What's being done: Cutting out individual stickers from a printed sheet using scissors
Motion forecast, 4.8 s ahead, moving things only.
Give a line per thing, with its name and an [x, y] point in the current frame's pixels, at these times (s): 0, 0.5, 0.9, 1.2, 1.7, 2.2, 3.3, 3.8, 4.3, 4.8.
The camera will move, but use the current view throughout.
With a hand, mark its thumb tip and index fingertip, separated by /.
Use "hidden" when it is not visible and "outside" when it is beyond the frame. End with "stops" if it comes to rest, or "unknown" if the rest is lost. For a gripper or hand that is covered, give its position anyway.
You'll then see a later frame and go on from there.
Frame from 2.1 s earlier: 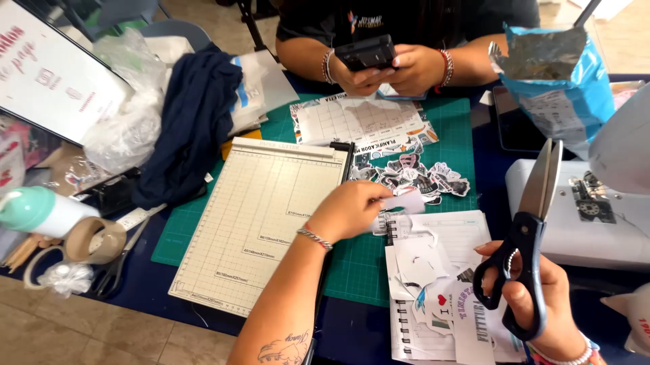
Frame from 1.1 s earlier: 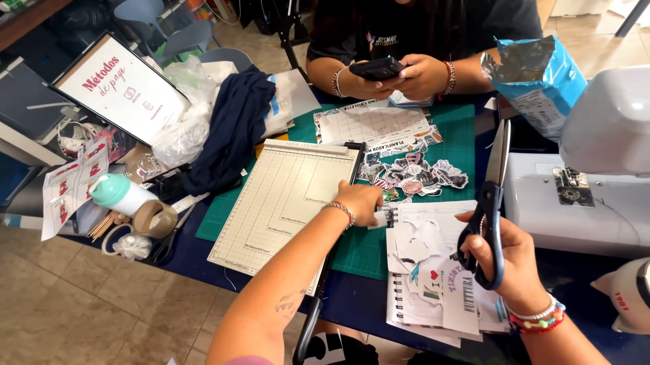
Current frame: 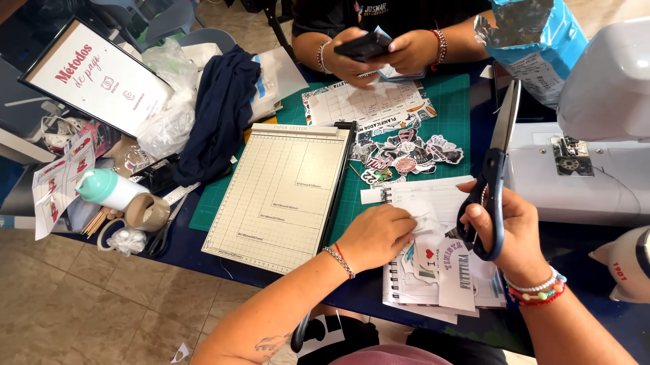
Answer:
large scissors with dark blue handles: [494, 166] [492, 166] [471, 174] [447, 188] [431, 195] [425, 209] [427, 195] stops
round blue sticker: [424, 223] [424, 223] [411, 213] [412, 244] [413, 240] [411, 254] [393, 158] [394, 161] [400, 166] [397, 165]
left hand: [414, 234]/[410, 232] [413, 233]/[413, 233] [400, 213]/[402, 210] [413, 250]/[413, 248] [402, 253]/[401, 244] [412, 277]/[406, 234] [393, 163]/[388, 154] [394, 164]/[390, 157] [400, 170]/[396, 164] [399, 169]/[391, 162]
right hand: [468, 206]/[461, 191] [467, 205]/[461, 191] [445, 209]/[450, 199] [429, 229]/[437, 216] [425, 246]/[423, 220] [426, 258]/[417, 233] [418, 238]/[416, 203] [418, 238]/[416, 213] stops

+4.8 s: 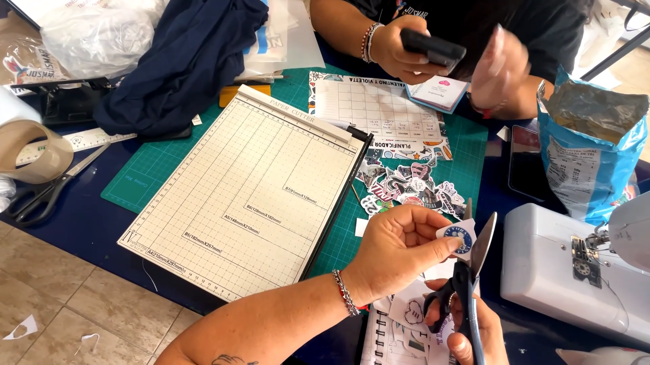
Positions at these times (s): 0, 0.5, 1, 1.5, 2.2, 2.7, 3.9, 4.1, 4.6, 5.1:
round blue sticker: [457, 239] [456, 238] [455, 235] [452, 233] [448, 229] [441, 225] [455, 242] [455, 243] [453, 237] [450, 231]
left hand: [458, 245]/[448, 231] [456, 242]/[446, 228] [453, 237]/[445, 223] [450, 231]/[444, 219] [444, 227]/[443, 211] [439, 218]/[441, 204] [456, 245]/[447, 237] [456, 246]/[448, 237] [452, 239]/[446, 223] [448, 232]/[441, 218]
right hand: [458, 339]/[432, 285] [456, 337]/[432, 287] [453, 336]/[431, 291] [452, 336]/[429, 294] [447, 335]/[428, 297] [444, 335]/[427, 299] [450, 336]/[428, 284] [453, 335]/[429, 287] [454, 337]/[430, 294] [451, 340]/[431, 293]

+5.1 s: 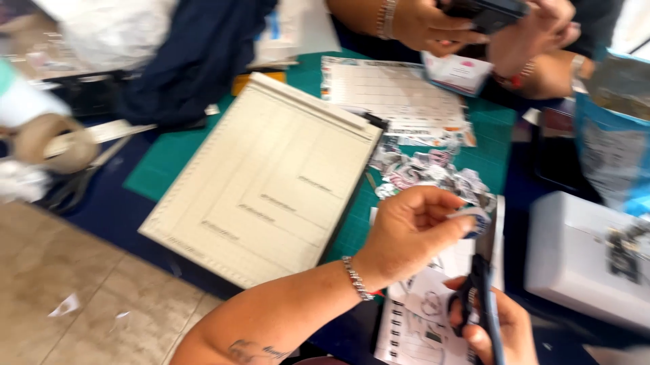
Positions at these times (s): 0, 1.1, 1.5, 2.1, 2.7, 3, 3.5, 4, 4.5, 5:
round blue sticker: [471, 222] [476, 233] [476, 229] [468, 222] [466, 218] [463, 216] [461, 211] [459, 209] [467, 226] [464, 223]
left hand: [469, 223]/[461, 208] [473, 227]/[464, 202] [471, 224]/[460, 191] [469, 227]/[455, 186] [465, 220]/[453, 183] [463, 217]/[449, 180] [458, 210]/[442, 175] [457, 207]/[440, 174] [468, 226]/[454, 185] [464, 219]/[448, 178]
right hand: [470, 334]/[450, 285] [478, 337]/[449, 289] stops

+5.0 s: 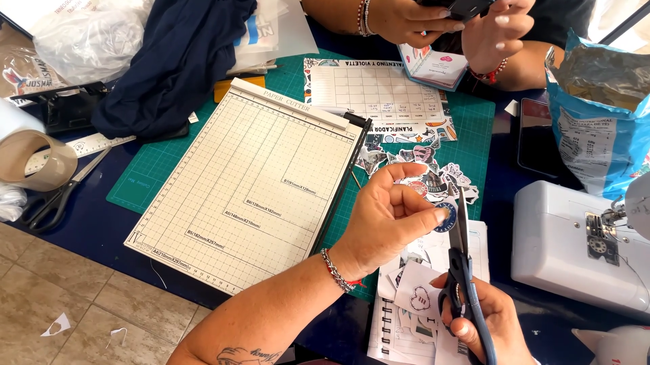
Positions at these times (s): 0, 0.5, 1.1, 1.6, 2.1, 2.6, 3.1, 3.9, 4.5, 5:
large scissors with dark blue handles: [459, 261] [457, 261] [460, 261] [458, 263] [463, 261] [464, 265] [464, 267] [465, 275] [511, 289] [525, 275]
round blue sticker: [443, 217] [440, 214] [445, 227] [441, 221] [447, 228] [446, 229] [445, 226] [444, 229] [402, 186] [402, 186]
left hand: [442, 213]/[426, 173] [438, 209]/[424, 171] [447, 223]/[433, 179] [441, 214]/[427, 171] [455, 230]/[440, 177] [453, 233]/[442, 178] [450, 231]/[439, 172] [450, 233]/[443, 174] [390, 182]/[399, 145] [415, 235]/[408, 236]
right hand: [460, 326]/[435, 287] [457, 327]/[434, 289] [463, 328]/[434, 286] [461, 330]/[435, 291] [467, 331]/[434, 285] [467, 336]/[437, 288] [468, 339]/[438, 291] [466, 347]/[440, 299] [508, 363]/[465, 307] [513, 344]/[502, 331]

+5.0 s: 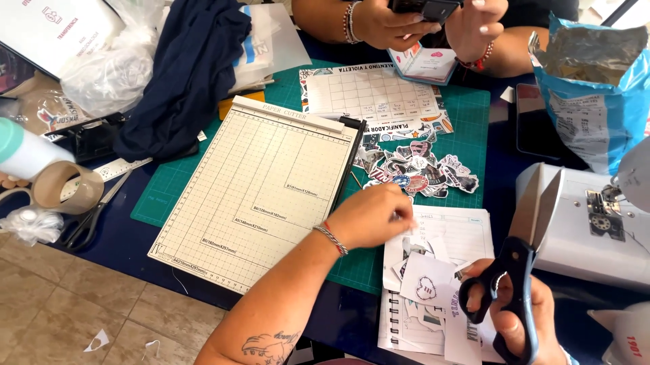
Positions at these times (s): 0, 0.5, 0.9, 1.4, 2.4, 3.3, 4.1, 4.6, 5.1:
large scissors with dark blue handles: [516, 253] [543, 244] [562, 242] [457, 247] [463, 254] [472, 249] [475, 248] [469, 253] [477, 252]
paper piece with cartoon glove sticker: [427, 287] [428, 288] [436, 254] [434, 179] [462, 199] [471, 205] [468, 202] [459, 213] [467, 214]
left hand: [413, 226]/[407, 228] [436, 290]/[435, 252] [426, 245]/[441, 232] [420, 193]/[414, 169] [440, 219]/[435, 190] [446, 224]/[442, 212] [440, 218]/[442, 204] [439, 217]/[443, 200] [441, 218]/[449, 206]
right hand: [505, 319]/[500, 309] [521, 308]/[490, 260] [521, 289]/[503, 249] [452, 308]/[430, 260] [457, 312]/[428, 260] [463, 303]/[437, 262] [463, 304]/[440, 265] [458, 310]/[432, 262] [467, 307]/[440, 264]

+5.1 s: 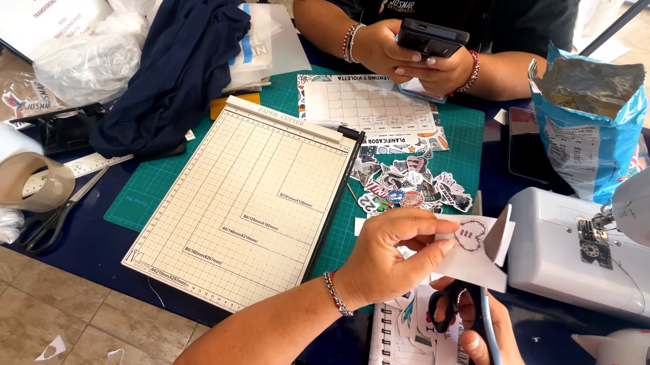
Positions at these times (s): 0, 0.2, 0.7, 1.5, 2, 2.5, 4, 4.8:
paper piece with cartoon glove sticker: [470, 238] [474, 239] [485, 239] [475, 236] [465, 230] [465, 238] [474, 245] [461, 230]
left hand: [448, 244]/[457, 232] [450, 248]/[459, 235] [462, 267]/[469, 243] [458, 258]/[459, 229] [443, 239]/[451, 217] [439, 244]/[456, 223] [458, 262]/[460, 236] [437, 230]/[441, 225]

